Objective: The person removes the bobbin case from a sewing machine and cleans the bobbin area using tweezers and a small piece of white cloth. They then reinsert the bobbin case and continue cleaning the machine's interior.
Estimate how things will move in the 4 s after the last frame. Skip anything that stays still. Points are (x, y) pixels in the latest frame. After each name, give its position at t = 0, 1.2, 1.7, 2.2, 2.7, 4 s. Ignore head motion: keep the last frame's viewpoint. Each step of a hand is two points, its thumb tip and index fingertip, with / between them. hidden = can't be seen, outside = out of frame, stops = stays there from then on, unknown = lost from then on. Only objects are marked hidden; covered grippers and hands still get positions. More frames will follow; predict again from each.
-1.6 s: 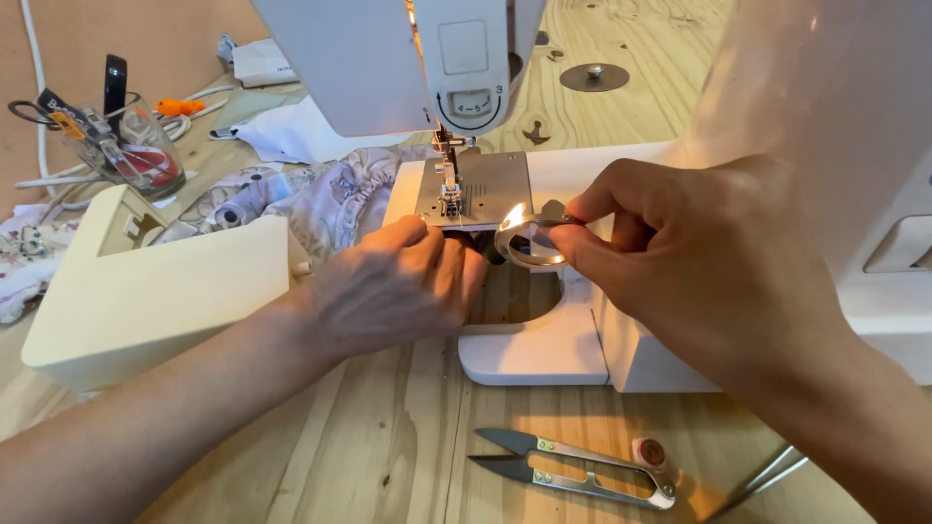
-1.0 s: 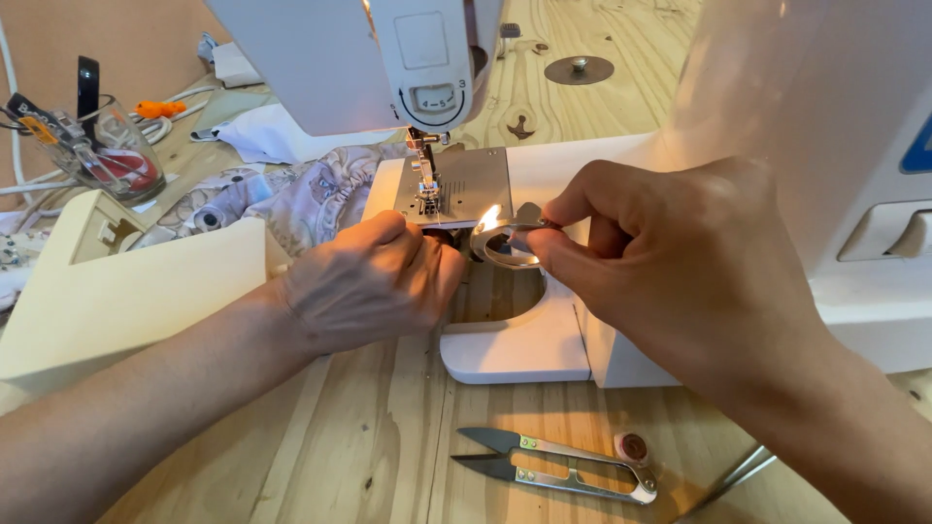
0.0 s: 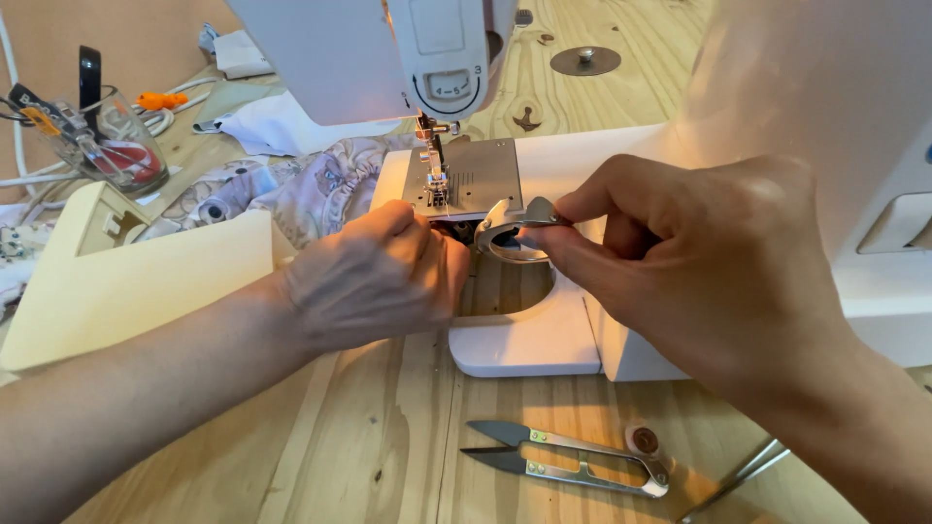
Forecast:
silver metal shuttle race ring: (515, 237) (515, 244) (514, 240) (518, 226) (532, 239) (453, 360)
left hand: (421, 232)/(411, 281) (451, 227)/(417, 274) (452, 238)/(440, 278) (427, 237)/(419, 284) (402, 273)/(423, 288) (403, 264)/(426, 285)
right hand: (543, 225)/(576, 234) (539, 233)/(586, 243) (534, 228)/(580, 233) (541, 214)/(578, 211) (554, 230)/(589, 218) (471, 338)/(501, 340)

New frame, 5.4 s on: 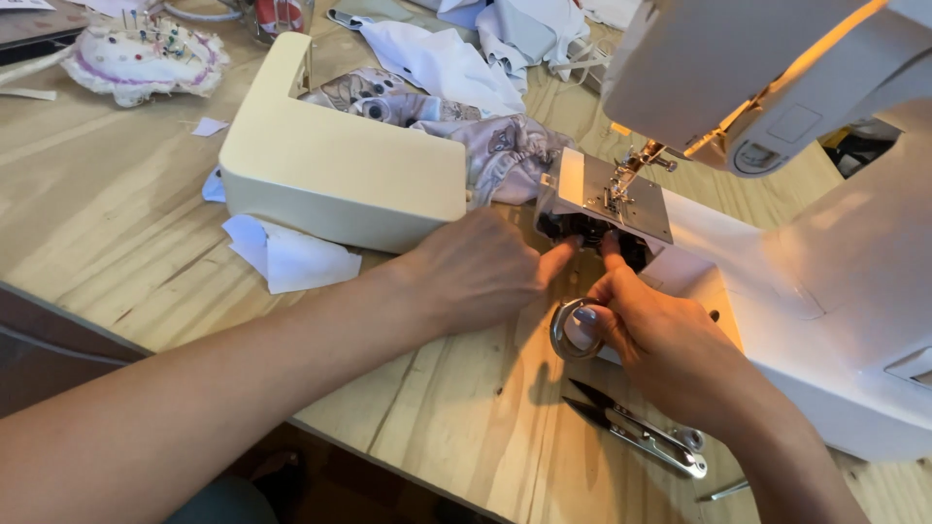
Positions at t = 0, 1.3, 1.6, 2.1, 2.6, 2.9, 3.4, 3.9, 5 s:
silver metal shuttle race ring: (577, 329) (588, 323) (611, 313) (610, 306) (640, 328) (640, 321) (608, 318) (595, 271) (595, 244)
left hand: (507, 251)/(577, 249) (565, 250)/(564, 262) (576, 250)/(569, 252) (582, 246)/(576, 242) (589, 238)/(590, 250) (593, 234)/(599, 252) (572, 230)/(589, 241) (557, 234)/(555, 238) (569, 248)/(565, 245)
right hand: (598, 306)/(590, 300) (607, 307)/(601, 317) (621, 293)/(623, 306) (621, 284)/(621, 301) (628, 312)/(622, 308) (635, 309)/(619, 311) (606, 290)/(593, 309) (614, 268)/(625, 253) (626, 252)/(613, 283)

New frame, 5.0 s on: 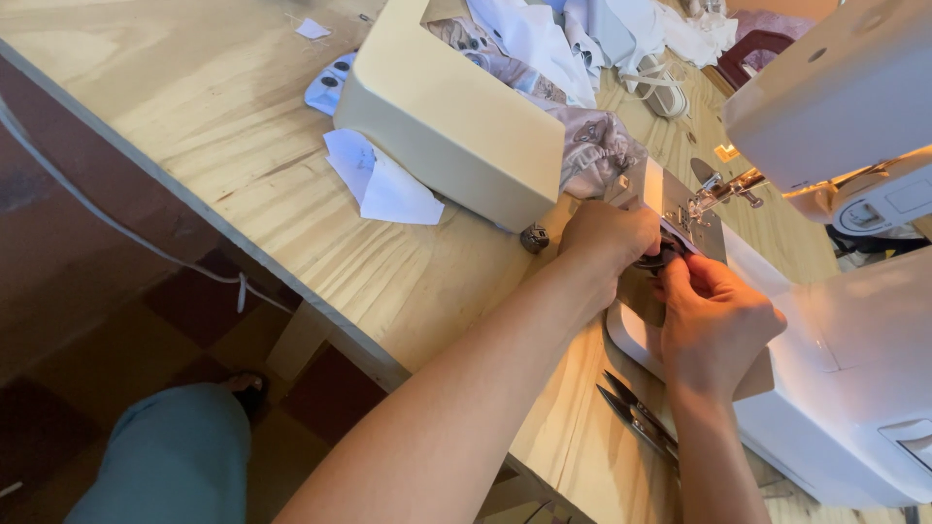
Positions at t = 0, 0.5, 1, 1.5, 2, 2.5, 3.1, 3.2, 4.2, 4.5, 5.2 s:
left hand: (645, 250)/(638, 246) (648, 252)/(642, 247) (636, 246)/(636, 250) (629, 256)/(624, 260) (619, 258)/(615, 260) (622, 256)/(623, 261) (628, 235)/(612, 248) (629, 235)/(612, 248) (641, 236)/(666, 190) (651, 224)/(654, 217) (670, 241)/(647, 219)
right hand: (690, 269)/(669, 294) (676, 247)/(679, 272) (683, 253)/(671, 292) (675, 247)/(670, 287) (675, 254)/(665, 287) (692, 266)/(669, 293) (673, 265)/(678, 283) (671, 266)/(676, 285) (673, 270)/(679, 289) (678, 273)/(677, 283) (676, 333)/(681, 278)

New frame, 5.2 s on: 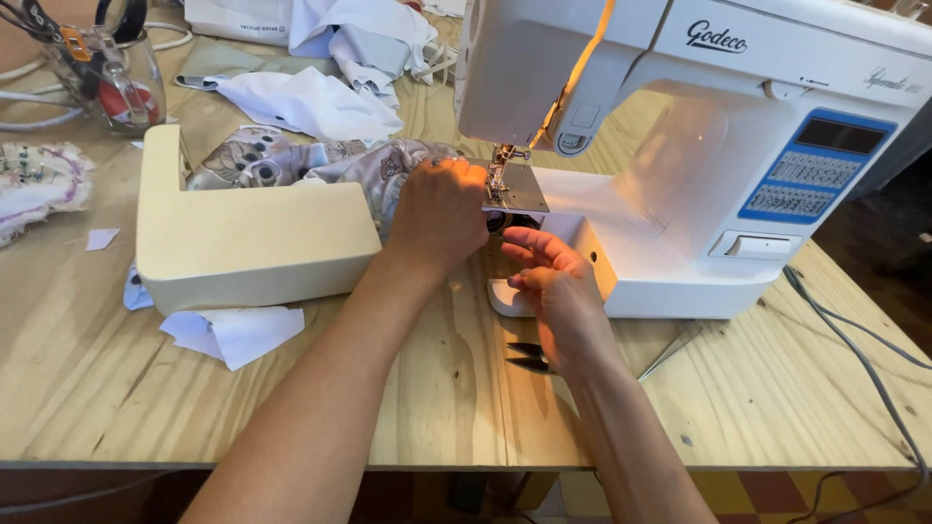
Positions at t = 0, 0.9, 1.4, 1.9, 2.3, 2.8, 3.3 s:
left hand: (499, 204)/(473, 199) (443, 223)/(461, 204) (459, 236)/(449, 244) (457, 230)/(448, 239) (465, 231)/(452, 236) (466, 237)/(459, 243) (463, 244)/(464, 248)
right hand: (524, 282)/(508, 238) (598, 252)/(562, 241) (520, 223)/(550, 211) (533, 233)/(551, 209) (488, 218)/(547, 208) (489, 220)/(545, 208) (524, 221)/(551, 214)

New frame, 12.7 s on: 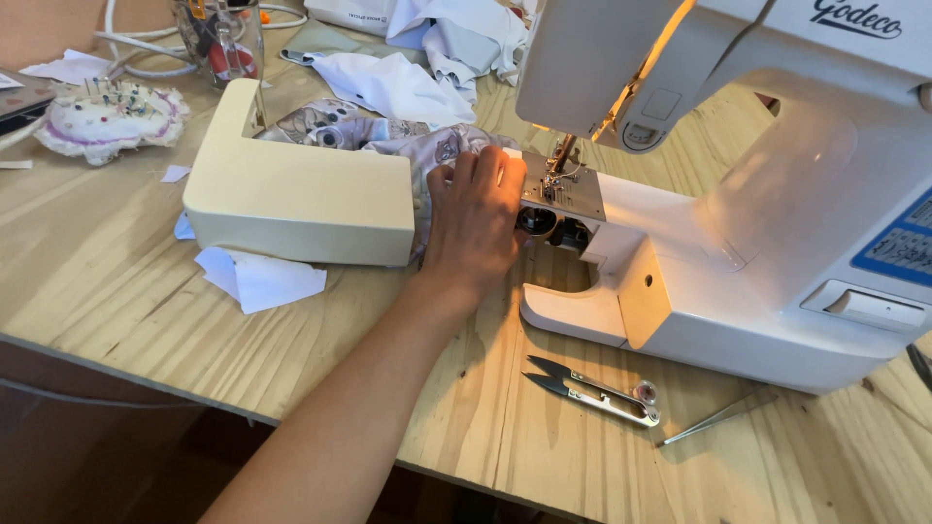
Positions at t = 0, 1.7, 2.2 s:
left hand: (518, 237)/(515, 188) (530, 209)/(464, 181) (440, 242)/(444, 239)

